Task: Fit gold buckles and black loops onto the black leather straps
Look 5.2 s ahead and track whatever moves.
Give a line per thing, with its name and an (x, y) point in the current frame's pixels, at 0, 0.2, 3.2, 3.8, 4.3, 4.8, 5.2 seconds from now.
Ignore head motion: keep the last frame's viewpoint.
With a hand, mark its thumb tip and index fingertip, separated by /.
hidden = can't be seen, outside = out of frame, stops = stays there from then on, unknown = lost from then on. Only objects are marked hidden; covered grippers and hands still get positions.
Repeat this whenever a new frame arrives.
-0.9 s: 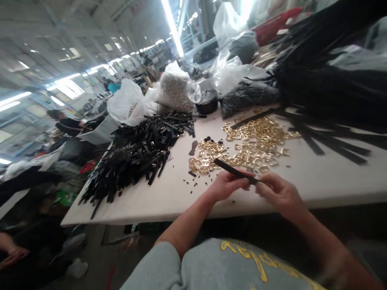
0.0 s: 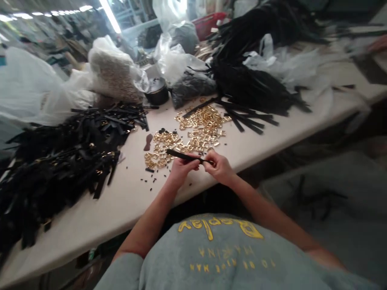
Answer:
black leather strap: hidden hidden hidden hidden hidden (190, 167) (197, 193)
right hand: (204, 163)/(207, 165) (204, 164)/(207, 164) (203, 161)/(200, 160) (200, 111)/(195, 108) (202, 105)/(198, 108) (201, 165)/(193, 166) (203, 199)/(198, 192)

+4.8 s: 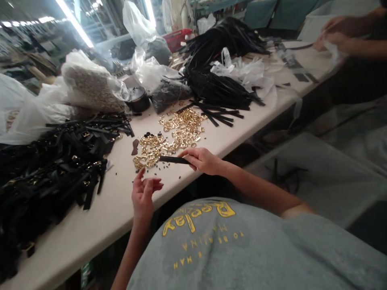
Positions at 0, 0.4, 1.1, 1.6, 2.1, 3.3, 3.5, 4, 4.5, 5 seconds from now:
black leather strap: (175, 160) (184, 181) (190, 179) (189, 176) (187, 177) (198, 151) (198, 152) (197, 152) (194, 156) (183, 166)
small black loop: hidden hidden hidden hidden hidden hidden hidden hidden (154, 156) (171, 165)
left hand: (150, 180)/(144, 170) (173, 177)/(168, 165) (179, 177)/(175, 167) (182, 184)/(182, 183) (178, 177)/(179, 182) (144, 139)/(145, 138) (146, 136)/(148, 135) (144, 136)/(146, 131) (157, 155)/(155, 151) (173, 164)/(169, 164)
right hand: (184, 157)/(177, 159) (190, 184)/(185, 181) (190, 182)/(190, 183) (193, 177)/(193, 179) (189, 181)/(188, 177) (197, 151)/(197, 154) (197, 152)/(197, 154) (197, 152)/(197, 154) (192, 158)/(192, 159) (181, 166)/(182, 168)

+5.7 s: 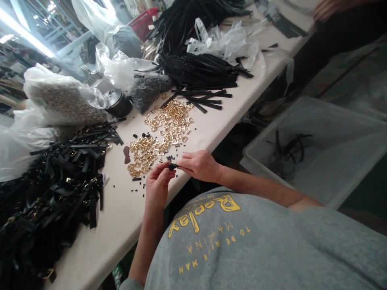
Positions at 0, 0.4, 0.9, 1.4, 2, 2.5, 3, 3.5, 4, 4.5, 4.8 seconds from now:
black leather strap: (178, 167) (179, 168) (178, 160) (184, 144) (183, 145) (184, 144) (173, 159) (173, 170) (176, 165) stops
gold buckle: hidden hidden hidden hidden hidden (150, 150) (153, 160) (161, 165) (164, 161) (164, 158) (168, 158)
left hand: (170, 169)/(168, 165) (182, 171)/(179, 168) (170, 161)/(169, 160) (164, 148)/(162, 144) (163, 155)/(163, 149) (150, 151)/(149, 150) (154, 160)/(152, 156) (162, 164)/(159, 159) (161, 162)/(162, 156) (164, 158)/(161, 153) (168, 158)/(168, 153)
right hand: (178, 167)/(182, 169) (179, 170)/(173, 157) (181, 162)/(187, 164) (185, 147)/(188, 152) (185, 148)/(187, 153) (184, 148)/(188, 153) (175, 163)/(179, 167) (175, 172)/(180, 177) (178, 167)/(181, 172) stops

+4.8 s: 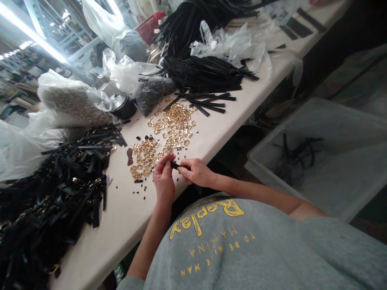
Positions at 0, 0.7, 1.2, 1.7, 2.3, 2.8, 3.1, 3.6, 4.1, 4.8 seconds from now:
black leather strap: (177, 166) (178, 161) (177, 166) (173, 167) (174, 165) (178, 166) (185, 173) (179, 169) (177, 153) (171, 140)
gold buckle: (169, 162) (177, 162) (175, 164) (177, 167) (178, 165) (180, 165) (180, 168) (176, 168) hidden hidden
left hand: (169, 162)/(169, 157) (174, 165)/(161, 154) (173, 167)/(170, 164) (177, 170)/(172, 168) (176, 168)/(173, 167) (174, 166)/(176, 163) (182, 173)/(180, 163) (177, 169)/(175, 168) (175, 164)/(174, 164) (182, 158)/(182, 159)
right hand: (179, 170)/(184, 175) (178, 165)/(179, 169) (179, 170)/(180, 173) (180, 172)/(180, 177) (180, 167)/(184, 173) (181, 167)/(187, 173) (183, 170)/(189, 175) (183, 167)/(192, 170) (181, 154)/(184, 155) (175, 155)/(174, 157)

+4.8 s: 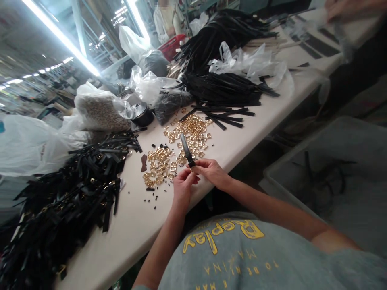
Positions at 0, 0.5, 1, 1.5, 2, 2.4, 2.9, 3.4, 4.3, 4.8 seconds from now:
black leather strap: (187, 152) (186, 144) (188, 144) (185, 146) (185, 150) (185, 155) (186, 152) (185, 148) (175, 157) (177, 154)
small black loop: hidden hidden (175, 148) (186, 161) (187, 162) (188, 164) hidden hidden hidden hidden
left hand: (197, 171)/(197, 172) (165, 148)/(166, 145) (175, 150)/(176, 148) (186, 161)/(186, 159) (185, 162)/(184, 160) (186, 164)/(187, 161) (191, 164)/(191, 161) (195, 164)/(191, 160) (186, 161)/(182, 161) (192, 162)/(190, 163)
right hand: (191, 168)/(189, 169) (193, 162)/(196, 164) (193, 161)/(196, 164) (190, 164)/(193, 167) (191, 167)/(193, 170) (193, 169)/(197, 172) (193, 167)/(192, 168) (191, 166)/(191, 166) (193, 165)/(194, 168) (192, 167)/(195, 170)

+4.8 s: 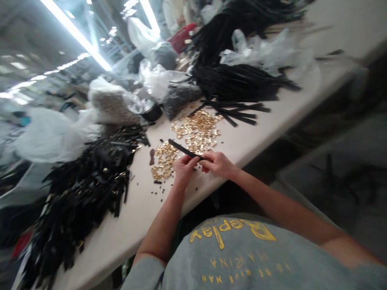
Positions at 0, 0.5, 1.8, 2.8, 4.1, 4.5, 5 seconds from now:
black leather strap: (184, 150) (115, 169) hidden hidden hidden hidden hidden
black leather strap: hidden hidden (229, 116) (200, 140) (202, 180) stops
left hand: (199, 158)/(197, 159) (115, 167)/(120, 170) (186, 155)/(177, 145) (185, 156)/(179, 146) (196, 180)/(195, 172) (201, 184)/(200, 180) (180, 176)/(186, 181)
right hand: (199, 163)/(201, 166) (200, 162)/(200, 159) (224, 122)/(224, 117) (217, 143)/(215, 144) (204, 181)/(204, 183) (205, 181)/(207, 184) (208, 180)/(210, 182)

